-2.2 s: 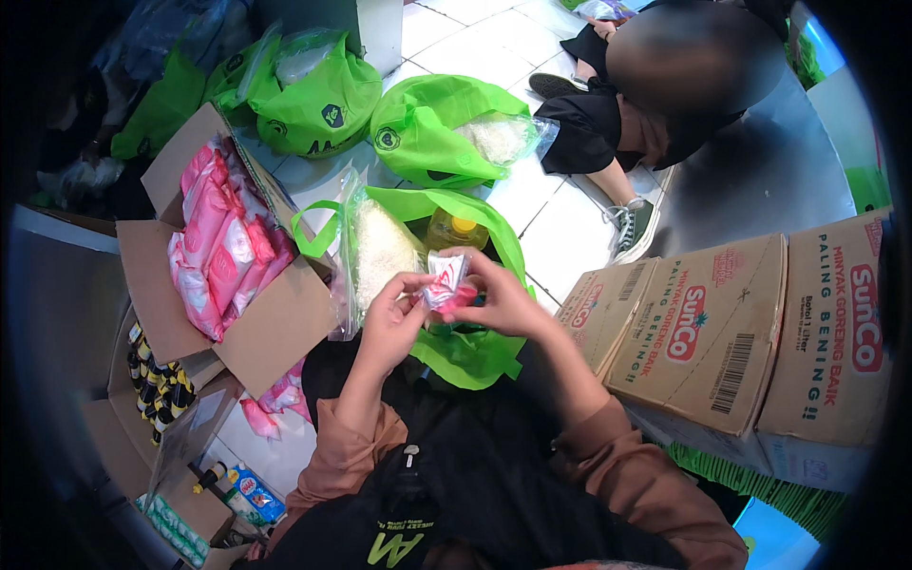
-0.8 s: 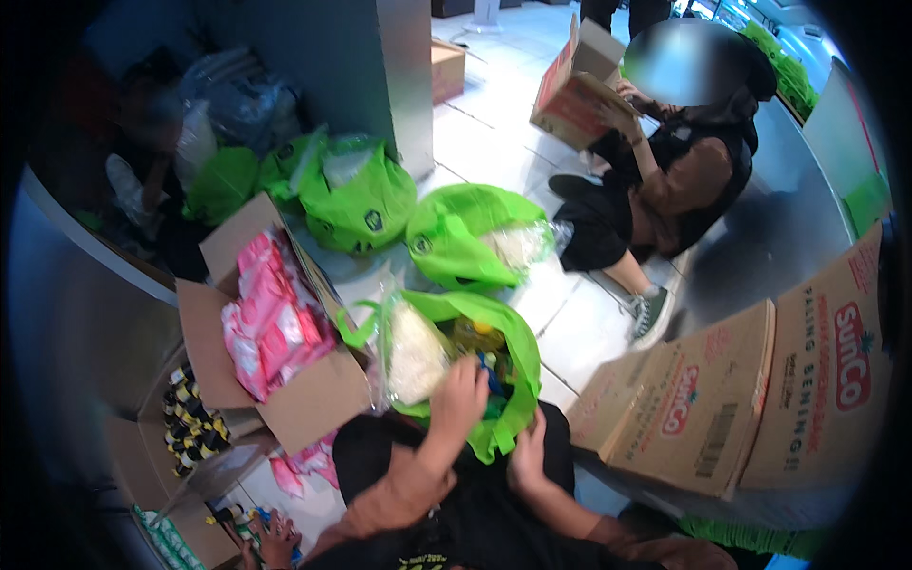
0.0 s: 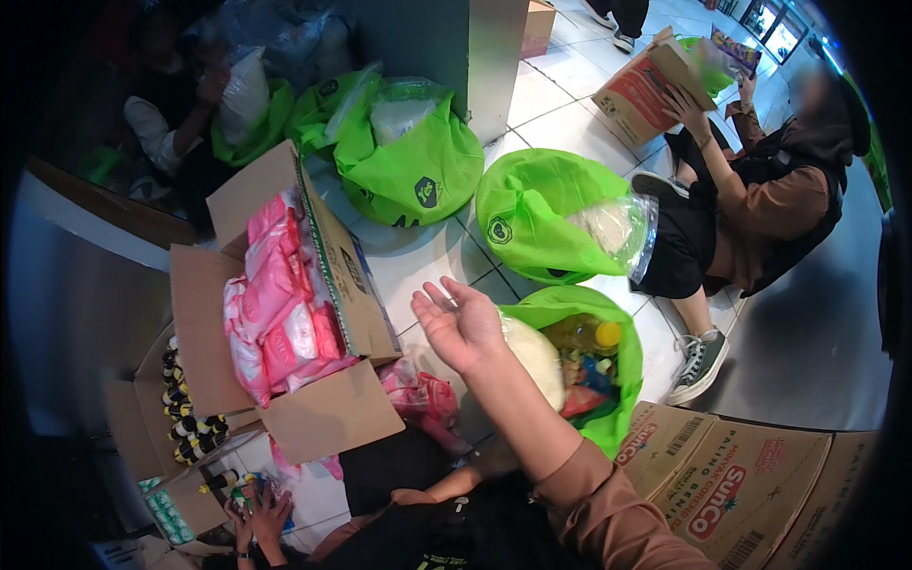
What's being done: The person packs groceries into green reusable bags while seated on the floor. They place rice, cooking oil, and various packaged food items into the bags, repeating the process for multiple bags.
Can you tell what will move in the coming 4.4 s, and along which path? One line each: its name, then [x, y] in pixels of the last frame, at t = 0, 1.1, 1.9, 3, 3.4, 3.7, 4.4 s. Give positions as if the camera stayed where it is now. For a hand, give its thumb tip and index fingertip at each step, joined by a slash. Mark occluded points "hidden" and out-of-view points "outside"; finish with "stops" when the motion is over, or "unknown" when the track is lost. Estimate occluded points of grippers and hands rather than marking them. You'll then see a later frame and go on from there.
green reusable bag: [556, 217] [472, 347] [486, 384] [486, 410] [538, 372] [545, 363] [500, 406]
clear bag of rice: [613, 231] [545, 322] [508, 363] [540, 373] [591, 352] [601, 336] [564, 384]
left hand: [498, 437]/[497, 421] [501, 362]/[502, 355] [422, 394]/[431, 368] [425, 419]/[420, 364] [370, 459]/[353, 429] [251, 487]/[235, 488] [483, 464]/[481, 455]
right hand: [451, 276]/[438, 279] [494, 404]/[503, 397] [565, 354]/[570, 366] [613, 377]/[625, 392] [646, 365]/[658, 376] [653, 357]/[667, 371] [611, 394]/[623, 407]

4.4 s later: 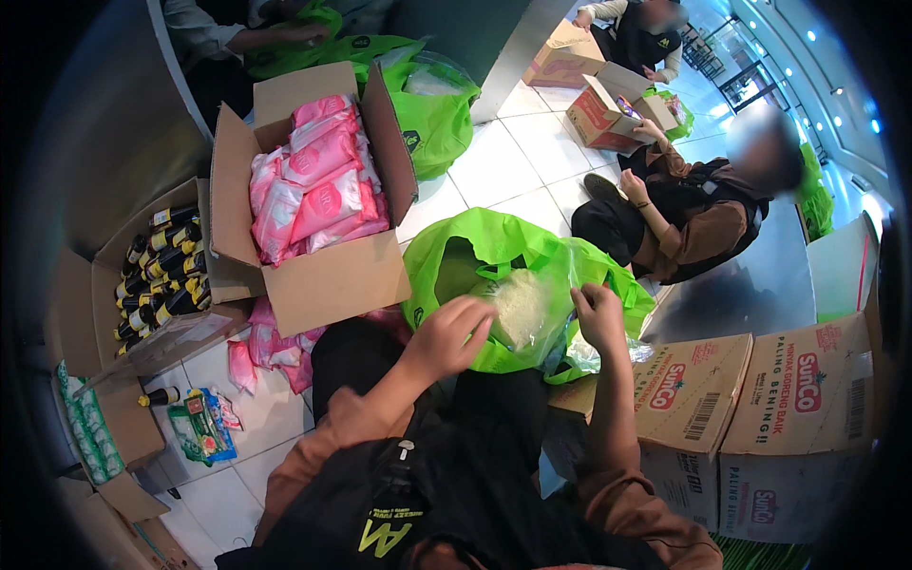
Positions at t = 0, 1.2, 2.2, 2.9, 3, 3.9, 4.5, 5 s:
green reusable bag: [487, 289] [470, 284] [476, 303] [495, 289] [495, 289] [495, 289] [495, 289] [475, 257]
clear bag of rice: [522, 306] [511, 291] stops
green tea box: [202, 419] [202, 419] [288, 390] [488, 286] [489, 289] [478, 286] [520, 281] [523, 261]
cooking oil bottle with yellow cap: hidden hidden hidden hidden hidden [242, 399] [242, 399] [546, 315]
left hand: [479, 326]/[480, 315] [476, 370]/[469, 370] [289, 411]/[293, 379] [462, 313]/[446, 278] [461, 316]/[445, 281] [462, 307]/[450, 286] [470, 274]/[457, 256] [474, 223]/[468, 221]
right hand: [571, 289]/[579, 304] [449, 326]/[450, 316] [421, 352]/[423, 340] [489, 328]/[519, 329] [505, 324]/[538, 325] [560, 269]/[567, 290] [321, 516]/[195, 249] [554, 360]/[543, 289]

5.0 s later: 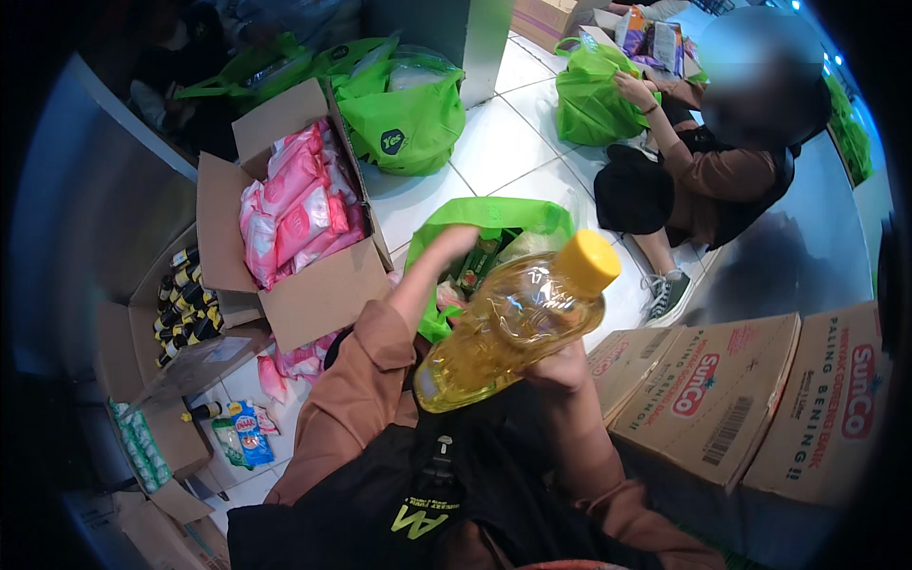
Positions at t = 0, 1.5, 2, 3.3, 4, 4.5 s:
green reusable bag: [477, 249] [493, 271] stops
green tea box: [482, 259] [473, 262] [458, 258] [456, 256] [451, 268] hidden
cooking oil bottle with yellow cap: [513, 321] [469, 210] [471, 225] [487, 232] stops
pink and white packet: hidden hidden hidden [461, 326] [469, 266] [470, 270]
left hand: [472, 213]/[471, 211] [474, 287]/[462, 251] [449, 270]/[445, 243] [457, 262]/[443, 261] [453, 280]/[433, 250] [473, 268]/[466, 249]
right hand: [521, 374]/[516, 287] [481, 228]/[480, 188] [491, 237]/[492, 226] [464, 329]/[467, 313] [461, 276]/[488, 260] [485, 270]/[487, 247]

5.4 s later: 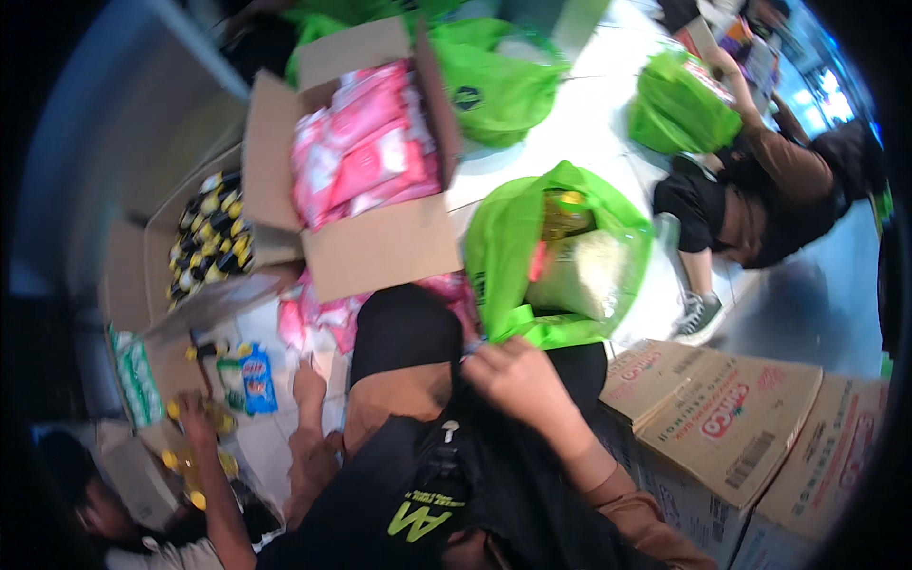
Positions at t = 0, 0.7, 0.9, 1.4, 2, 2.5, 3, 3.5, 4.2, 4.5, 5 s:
pink and white packet: [539, 261] [539, 261] [540, 255] [528, 251] [517, 248] hidden hidden hidden hidden hidden [526, 251]
small red and white sachet: hidden [668, 290] [558, 283] [537, 273] hidden hidden hidden hidden hidden hidden [544, 253]
green and white packet: [231, 382] [231, 382] [231, 382] [231, 382] [231, 382] [231, 350] [274, 382] [292, 391] [322, 389] [595, 330] [522, 286]
dark sauce bottle with yellow cap: [208, 351] [208, 351] [208, 351] [208, 351] [208, 351] [208, 351] [208, 351] [234, 355] [288, 362] [495, 317] [492, 296]
blue condensed milk pouch: [256, 379] [256, 379] [256, 379] [256, 379] [256, 379] [256, 379] [309, 377] [326, 374] stops
left hand: [312, 375]/[306, 368] [523, 287]/[512, 274] [529, 265]/[519, 258] [512, 243]/[511, 239] [522, 286]/[520, 277] [281, 365]/[235, 344] [328, 387]/[280, 376] [211, 336]/[201, 336] [294, 340]/[294, 348] [503, 332]/[507, 293] [484, 312]/[486, 251]
right hand: [480, 375]/[480, 367] [662, 274]/[674, 276] [583, 253]/[596, 240] [544, 252]/[549, 248] [529, 258]/[535, 247] [496, 351]/[514, 322] [316, 367]/[314, 344] [312, 409]/[288, 369] [379, 374]/[344, 313] [650, 312]/[607, 280] [524, 300]/[522, 282]

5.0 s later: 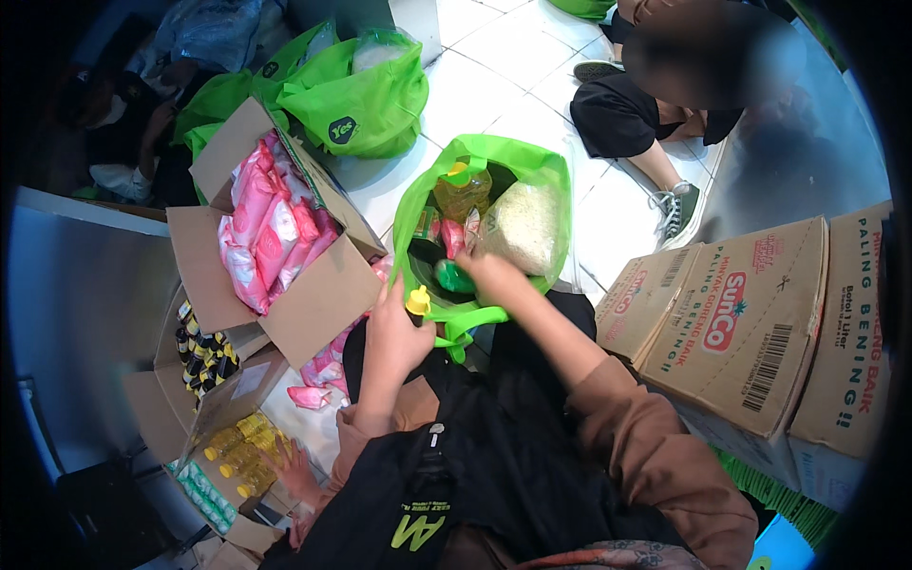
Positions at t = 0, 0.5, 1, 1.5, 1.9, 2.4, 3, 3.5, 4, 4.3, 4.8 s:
green reusable bag: [482, 228] [482, 228] [482, 228] [482, 228] [482, 228] [477, 237] [463, 241] [448, 242] [467, 184] [518, 93] [548, 7]
dark sauce bottle with yellow cap: [418, 305] [384, 318] [413, 229] hidden hidden hidden hidden hidden hidden hidden hidden
blue condensed milk pouch: [346, 424] [349, 423] [351, 423] [349, 409] [362, 343] [478, 244] [447, 243] [439, 239] hidden hidden hidden
left hand: [426, 319]/[400, 264] [449, 361]/[357, 226] [341, 426]/[320, 416] [364, 426]/[327, 394] [391, 362]/[313, 285] [423, 285]/[406, 242] [422, 291]/[400, 232] [433, 256]/[401, 204] [488, 211]/[458, 157] [513, 282]/[521, 244] [410, 338]/[408, 325]
right hand: [476, 283]/[466, 267] [429, 312]/[403, 258] [403, 247]/[414, 221] [429, 262]/[423, 257] [479, 263]/[476, 263] [477, 252]/[485, 233] [459, 265]/[430, 235] [467, 315]/[449, 297] [463, 248]/[450, 221] [507, 148]/[492, 114] [409, 173]/[388, 143]

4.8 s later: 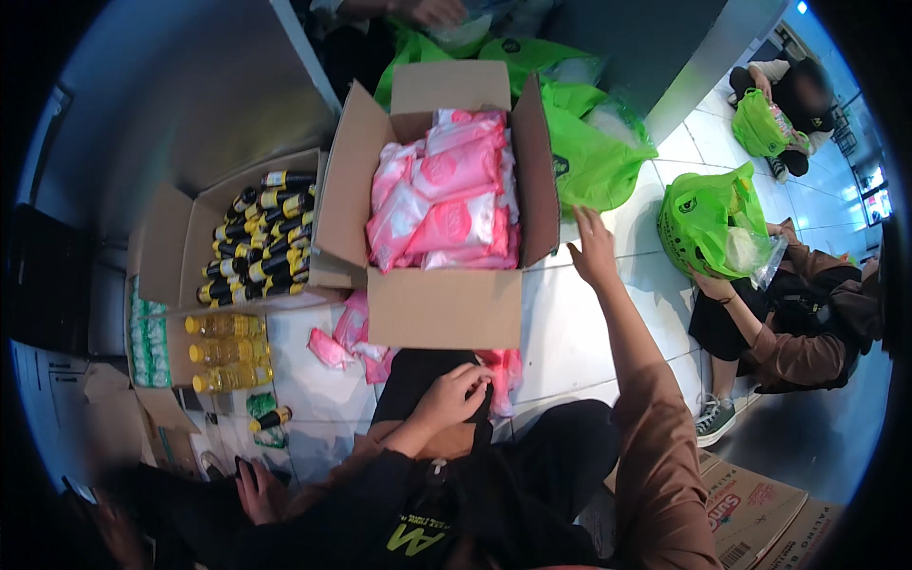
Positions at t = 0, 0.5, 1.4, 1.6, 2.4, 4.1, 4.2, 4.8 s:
green reusable bag: [596, 154] [597, 218] [600, 360] [592, 351] [589, 356] [673, 414] [673, 414] [629, 344]
clear bag of rice: [618, 124] [618, 124] [600, 330] [607, 321] [623, 331] [658, 325] stops
cooking oil bottle with yellow cap: [232, 378] [232, 378] [232, 378] [232, 378] [232, 378] [567, 470] [617, 462] [582, 308]
left hand: [485, 386]/[492, 375] [504, 387]/[508, 378] [565, 443]/[539, 426] [592, 405]/[578, 380] [538, 466]/[527, 421] [544, 555]/[546, 541] [576, 556]/[594, 521] [551, 351]/[568, 310]
right hand: [573, 248]/[580, 211] [580, 310]/[583, 288] [611, 351]/[634, 332] [661, 302]/[673, 299] [690, 321]/[692, 332] [546, 458]/[607, 449] [587, 447]/[644, 438] [565, 306]/[605, 297]

